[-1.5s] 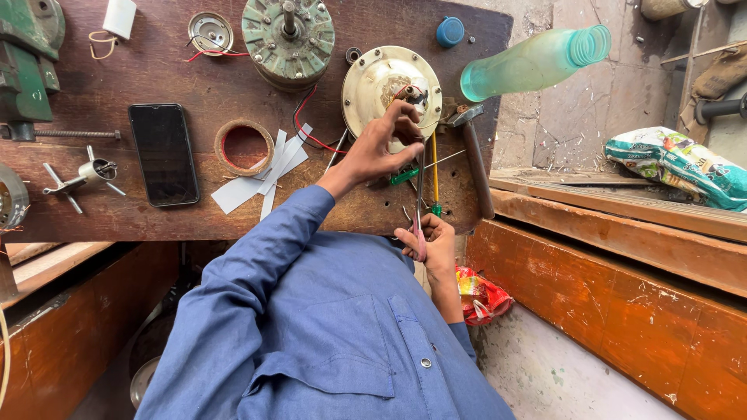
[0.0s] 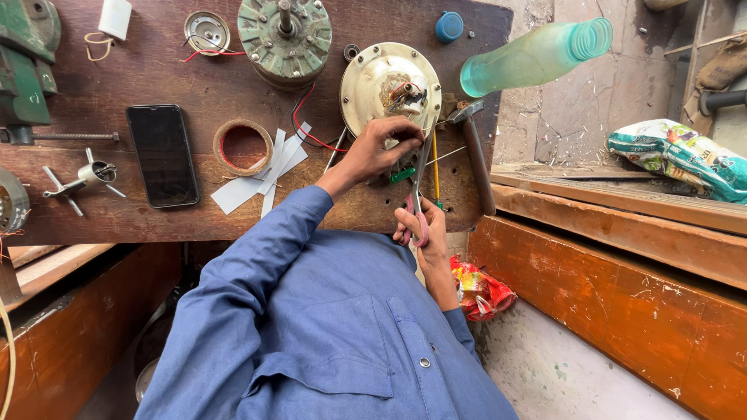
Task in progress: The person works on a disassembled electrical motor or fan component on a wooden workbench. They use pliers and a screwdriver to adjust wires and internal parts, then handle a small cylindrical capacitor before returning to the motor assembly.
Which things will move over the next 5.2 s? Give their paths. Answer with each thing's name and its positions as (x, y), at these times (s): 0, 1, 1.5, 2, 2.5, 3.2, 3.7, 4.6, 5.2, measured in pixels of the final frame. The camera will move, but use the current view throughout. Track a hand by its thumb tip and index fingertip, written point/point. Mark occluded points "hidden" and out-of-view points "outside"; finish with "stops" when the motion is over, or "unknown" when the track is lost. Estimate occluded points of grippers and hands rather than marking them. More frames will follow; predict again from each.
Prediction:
pink-handled scissors: (419, 196) (419, 185) (425, 187) (418, 203) (419, 198) (459, 193) (453, 194) (448, 192) (441, 194)
left hand: (417, 144)/(420, 136) (423, 142)/(428, 117) (422, 140)/(425, 112) (418, 140)/(418, 116) (420, 135)/(409, 116) (420, 138)/(422, 129) (420, 131)/(422, 119) (410, 132)/(411, 128) (413, 127)/(418, 118)
right hand: (398, 212)/(404, 209) (396, 204)/(406, 208) (399, 202)/(407, 200) (395, 216)/(409, 218) (400, 223)/(412, 220) (428, 210)/(435, 208) (421, 213)/(430, 211) (418, 211)/(427, 210) (411, 215)/(422, 215)

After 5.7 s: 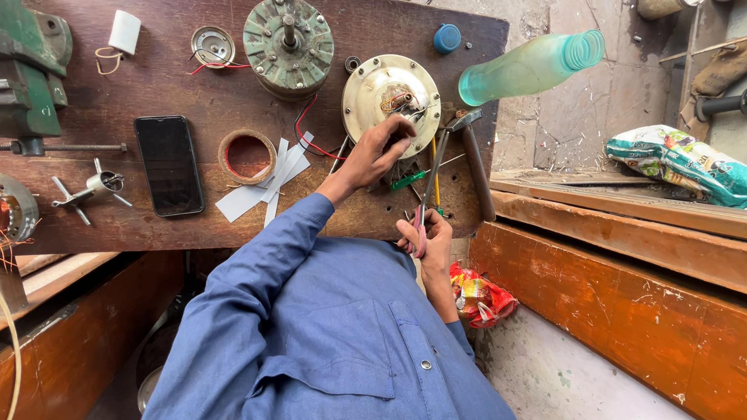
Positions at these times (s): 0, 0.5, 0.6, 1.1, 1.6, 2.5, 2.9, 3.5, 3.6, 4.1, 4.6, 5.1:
pink-handled scissors: (426, 201) (412, 205) (412, 203) (424, 196) (413, 202) (442, 200) (431, 201) (415, 190) stops
left hand: (408, 142)/(410, 133) (407, 144)/(414, 133) (407, 144)/(415, 133) (413, 150)/(416, 133) (416, 145)/(406, 142) (390, 109)/(396, 97) (385, 109)/(388, 101) (403, 128)/(406, 122) (404, 128)/(406, 123) (406, 129)/(402, 122) stops
right hand: (400, 224)/(412, 223) (388, 227)/(405, 225) (388, 226)/(411, 226) (403, 217)/(424, 223) (389, 222)/(405, 224) (423, 220)/(423, 219) (407, 222)/(419, 218) (397, 219)/(402, 215) (397, 218)/(403, 215) (389, 213)/(402, 214) stops

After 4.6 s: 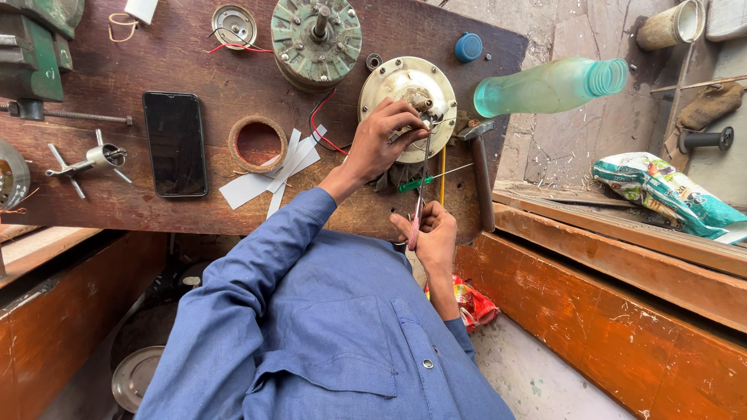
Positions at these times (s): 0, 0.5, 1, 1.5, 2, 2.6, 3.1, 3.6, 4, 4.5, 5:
left hand: (426, 136)/(421, 128) (423, 138)/(423, 128) (424, 142)/(423, 131) (417, 141)/(419, 132) (421, 143)/(424, 134) (428, 127)/(432, 116) (441, 115)/(443, 105) (419, 119)/(422, 112) (423, 121)/(427, 115) (426, 134)/(434, 124) (428, 123)/(436, 115)
right hand: (393, 215)/(414, 220) (395, 216)/(419, 220) (400, 216)/(425, 219) (416, 214)/(437, 224) (404, 219)/(431, 223) (400, 221)/(425, 225) (402, 223)/(426, 230) (399, 223)/(421, 228) (398, 225)/(421, 232) stops

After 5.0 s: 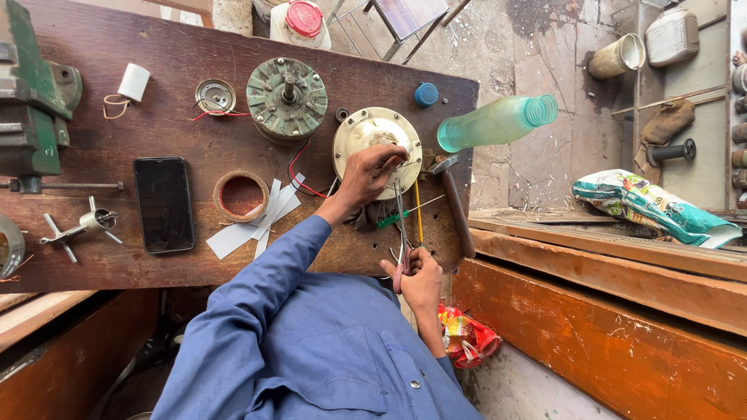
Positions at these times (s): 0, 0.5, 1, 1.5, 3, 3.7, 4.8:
thin motor lead wires: (403, 160) (403, 159) (407, 155) (399, 155) (408, 143) (408, 162) (407, 164)
left hand: (398, 161)/(404, 154) (399, 156)/(404, 150) (404, 161)/(403, 144) (394, 159)/(396, 135) (400, 153)/(405, 143) (399, 158)/(397, 156) (397, 164)/(400, 140)
right hand: (382, 262)/(405, 267) (383, 264)/(404, 269) (386, 262)/(404, 272) (386, 262)/(410, 263) (412, 143)/(418, 145) (433, 172)/(432, 168) (417, 178)/(422, 172)

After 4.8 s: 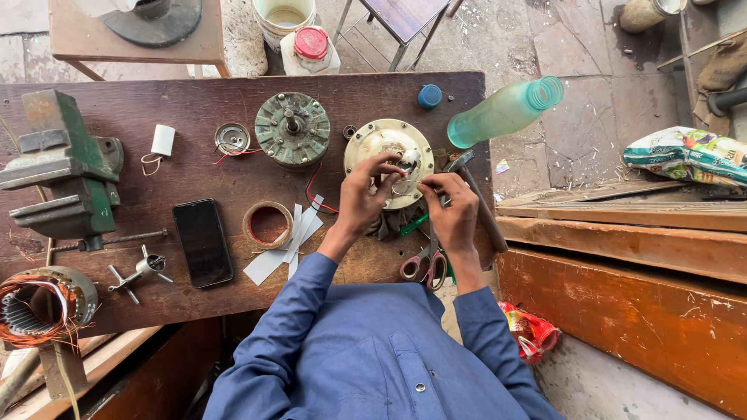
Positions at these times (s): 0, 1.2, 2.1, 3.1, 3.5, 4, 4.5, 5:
left hand: (398, 176)/(396, 153) (398, 194)/(416, 174) (394, 190)/(395, 165) (401, 190)/(398, 164) (401, 185)/(396, 162) (400, 187)/(397, 165) (399, 182)/(393, 157) (392, 184)/(393, 167)
right hand: (419, 186)/(424, 179) (415, 189)/(412, 188) (421, 180)/(419, 174) (412, 191)/(414, 188) (416, 188)/(423, 180) (417, 184)/(413, 189) (410, 182)/(412, 177) (407, 183)/(405, 186)

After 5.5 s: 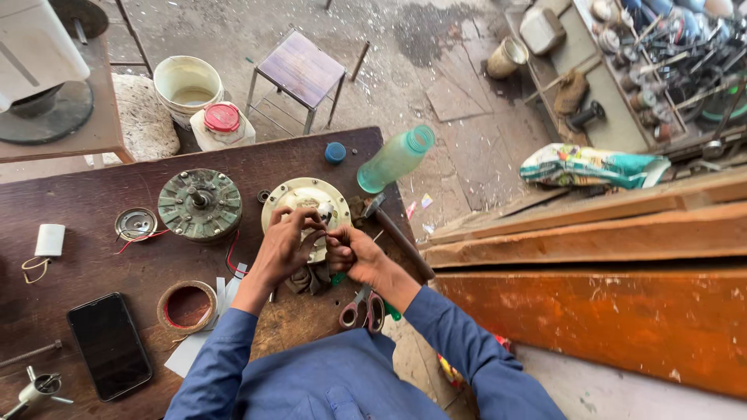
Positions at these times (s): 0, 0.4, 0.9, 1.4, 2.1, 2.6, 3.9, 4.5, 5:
thin motor lead wires: (324, 229) (317, 226) (305, 223) (315, 222) (313, 228) stops
left hand: (318, 235)/(313, 213) (309, 239)/(306, 213) (278, 225)/(264, 206) (302, 234)/(302, 223) (302, 247)/(308, 234) (308, 247)/(309, 235) stops
right hand: (325, 231)/(324, 240) (322, 238)/(325, 236) (340, 228)/(334, 235) (336, 292)/(340, 285) (321, 240)/(319, 233) (321, 239)/(323, 234) (325, 236)/(324, 240) (326, 235)/(324, 241) (314, 245)/(314, 239)

